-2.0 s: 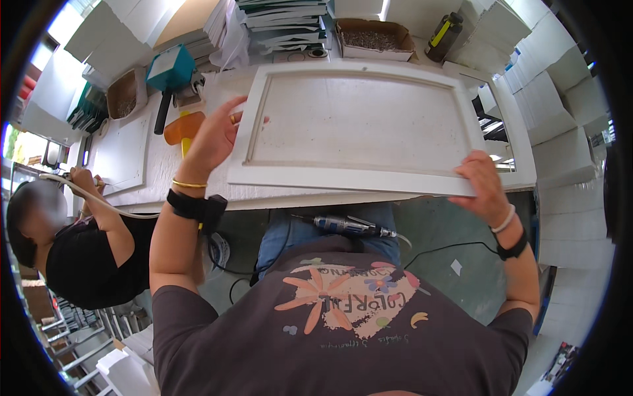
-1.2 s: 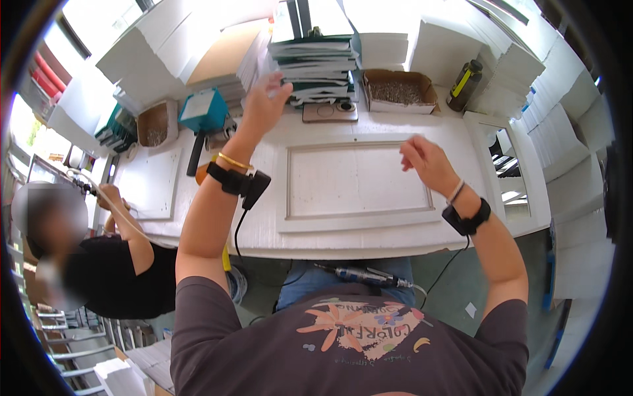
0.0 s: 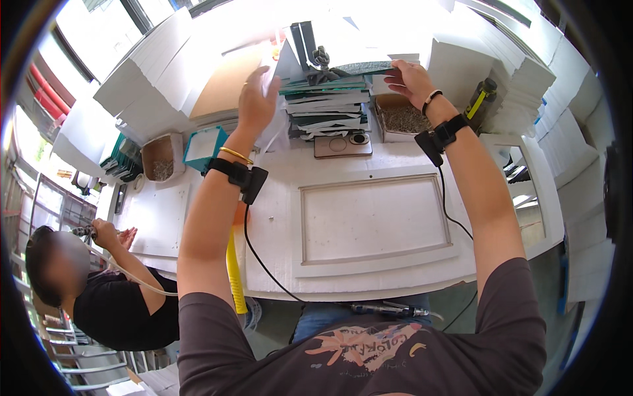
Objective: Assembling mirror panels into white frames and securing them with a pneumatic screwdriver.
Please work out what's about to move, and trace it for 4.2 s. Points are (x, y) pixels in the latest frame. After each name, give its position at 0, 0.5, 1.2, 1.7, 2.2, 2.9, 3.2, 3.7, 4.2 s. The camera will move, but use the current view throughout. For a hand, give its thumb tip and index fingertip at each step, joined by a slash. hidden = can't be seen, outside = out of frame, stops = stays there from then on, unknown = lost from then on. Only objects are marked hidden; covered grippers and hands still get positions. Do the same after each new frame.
mirror panel with dark back: (331, 51) (342, 50) (402, 51) (463, 222) (462, 272) (391, 193) (374, 165) (370, 154) (367, 162)
left hand: (278, 79)/(269, 70) (299, 84)/(296, 71) (258, 59)/(261, 54) (298, 110)/(311, 118) (379, 160)/(383, 168) (295, 153)/(301, 154) (285, 134)/(288, 133) (286, 127)/(287, 126) (283, 148)/(286, 146)
right hand: (394, 61)/(388, 67) (394, 61)/(389, 65) (486, 61)/(482, 69) (573, 188)/(567, 200) (567, 236)/(559, 244) (492, 168)/(489, 174) (464, 137)/(459, 137) (456, 124)/(451, 122) (461, 139)/(457, 137)

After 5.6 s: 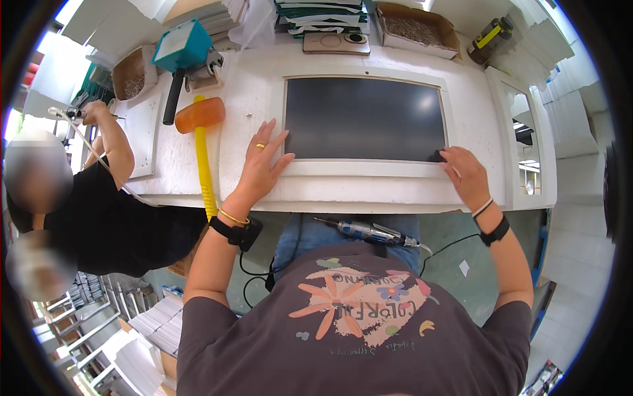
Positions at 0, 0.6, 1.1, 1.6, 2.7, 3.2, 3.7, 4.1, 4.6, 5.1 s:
teal glue roller: (184, 49) (184, 49) (184, 49) (184, 49) (184, 49) (188, 48) (190, 47) (204, 41) (224, 8) (346, 54)
left hand: (290, 155)/(287, 131) (316, 146)/(306, 110) (323, 142)/(310, 113) (213, 157)/(198, 144) (259, 136)/(253, 121) (268, 92)/(250, 82) (218, 93)/(208, 82) (237, 79)/(219, 77) (256, 68)/(211, 77) (312, 140)/(281, 110)
right hand: (444, 166)/(445, 154) (409, 163)/(417, 139) (420, 156)/(423, 140) (416, 158)/(405, 153) (190, 89)/(191, 85) (176, 90)/(179, 90) (192, 87)/(194, 90) (200, 72)/(200, 74) (237, 47)/(231, 46) (358, 71)/(339, 46)

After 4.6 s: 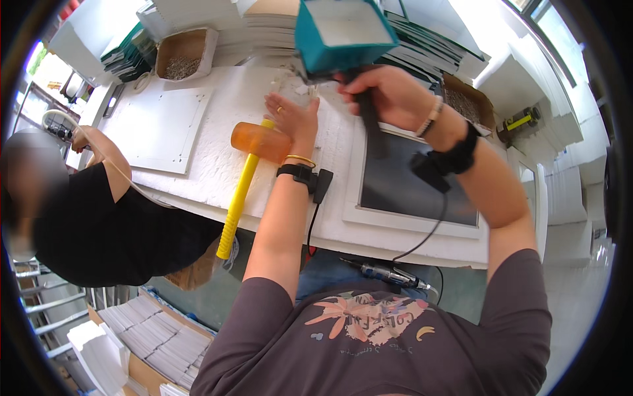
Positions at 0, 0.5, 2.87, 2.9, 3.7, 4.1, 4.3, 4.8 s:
teal glue roller: (344, 38) (421, 120) (465, 184) (460, 182) (485, 188) (489, 192) (497, 177) (393, 81)
left hand: (317, 100)/(270, 93) (366, 188)/(346, 152) (354, 183)/(358, 160) (355, 183)/(359, 160) (352, 181)/(354, 160) (353, 183)/(355, 162) (356, 183)/(355, 162) (395, 148)/(411, 148)
right hand: (350, 85)/(341, 80) (426, 138)/(421, 113) (469, 202)/(463, 181) (464, 199)/(457, 182) (483, 205)/(480, 182) (494, 220)/(492, 201) (493, 208)/(492, 195) (363, 118)/(367, 125)

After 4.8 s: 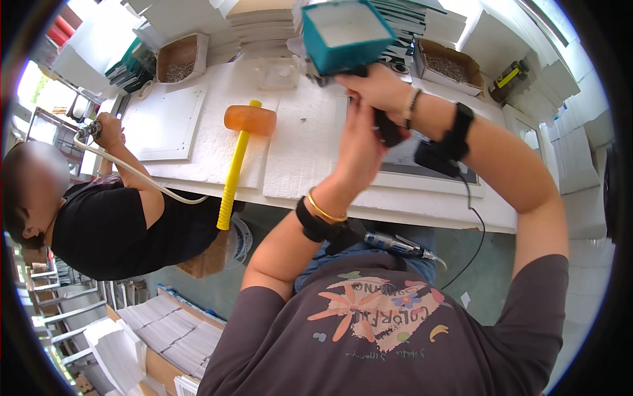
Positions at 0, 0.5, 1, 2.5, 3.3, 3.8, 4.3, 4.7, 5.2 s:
teal glue roller: (344, 38) (260, 27) (262, 31) (279, 33) stops
white backing board: hidden hidden outside outside outside outside (422, 92) (437, 157) (427, 142)
left hand: (364, 98)/(382, 98) (248, 68)/(266, 72) (248, 71)/(264, 75) (288, 15)/(283, 13) outside outside (308, 27)/(314, 41) (358, 97)/(362, 109) (338, 116)/(334, 103)
right hand: (336, 81)/(345, 89) (317, 83)/(310, 83) (453, 147)/(443, 148) (483, 198)/(480, 204) (480, 194)/(477, 201) (487, 195)/(480, 204) (532, 159)/(507, 147) (504, 177)/(501, 165) (488, 159)/(484, 152)

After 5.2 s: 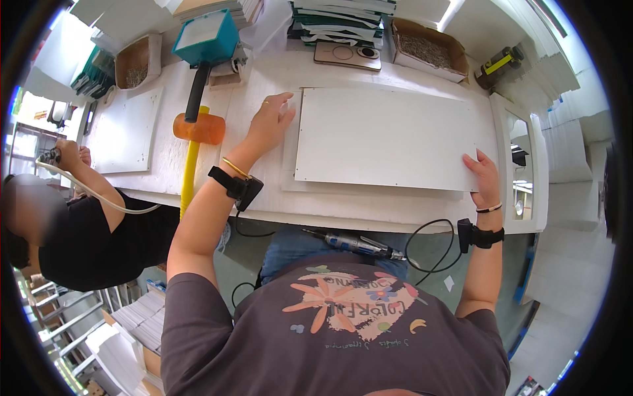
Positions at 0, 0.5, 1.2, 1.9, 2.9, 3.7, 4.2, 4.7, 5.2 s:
white backing board: (394, 139) (382, 134) (378, 135) (374, 134) stops
blue and silver pneumatic screwdriver: (358, 245) (358, 245) (358, 245) (358, 245) (374, 250) (483, 199) (473, 191) (472, 192) (488, 193)
handful of small screws: hidden hidden hidden hidden hidden hidden (416, 59) (405, 42) (425, 50)
left hand: (292, 112)/(289, 96) (312, 146)/(310, 106) (307, 149)/(308, 102) (306, 146)/(308, 99) (354, 265)/(357, 241) (431, 57)/(426, 53) (412, 65)/(417, 64) (410, 37)/(412, 38) (425, 40)/(428, 44)
right hand: (467, 157)/(462, 148) (458, 152)/(456, 144) (451, 153)/(465, 141) (424, 172)/(442, 145) (394, 280)/(395, 272) (478, 202)/(484, 180) (465, 193)/(468, 177) (464, 194)/(468, 178) (482, 192)/(487, 177)

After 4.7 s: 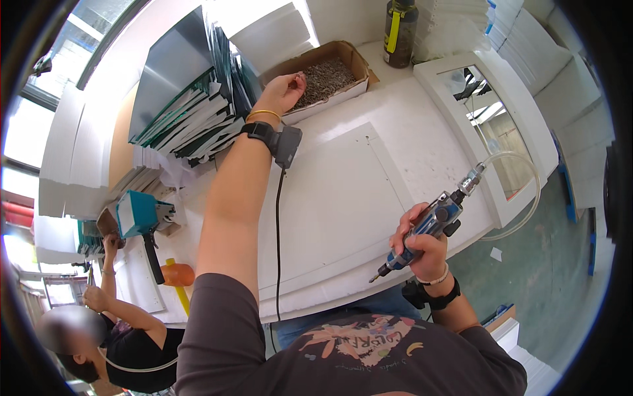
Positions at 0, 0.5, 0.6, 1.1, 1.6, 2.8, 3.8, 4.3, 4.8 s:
blue and silver pneumatic screwdriver: (429, 224) (445, 223) (450, 229) (366, 279) (261, 286) (221, 235) (211, 226) (201, 234) (197, 229)
handful of small screws: (296, 83) (307, 86) (299, 114) (274, 274) (256, 280) (225, 244) hidden hidden hidden
left hand: (296, 75)/(300, 73) (300, 75)/(307, 76) (299, 103)/(306, 104) (274, 267)/(282, 267) (248, 272)/(259, 273) (229, 244)/(235, 237) (262, 269)/(235, 226) (263, 267)/(236, 227) (262, 267)/(240, 239)
right hand: (413, 240)/(414, 215) (426, 236)/(431, 210) (426, 244)/(431, 216) (300, 301)/(306, 268) (238, 302)/(220, 273) (208, 251)/(191, 230) (204, 244)/(188, 228) (188, 255)/(185, 229) (192, 250)/(185, 232)

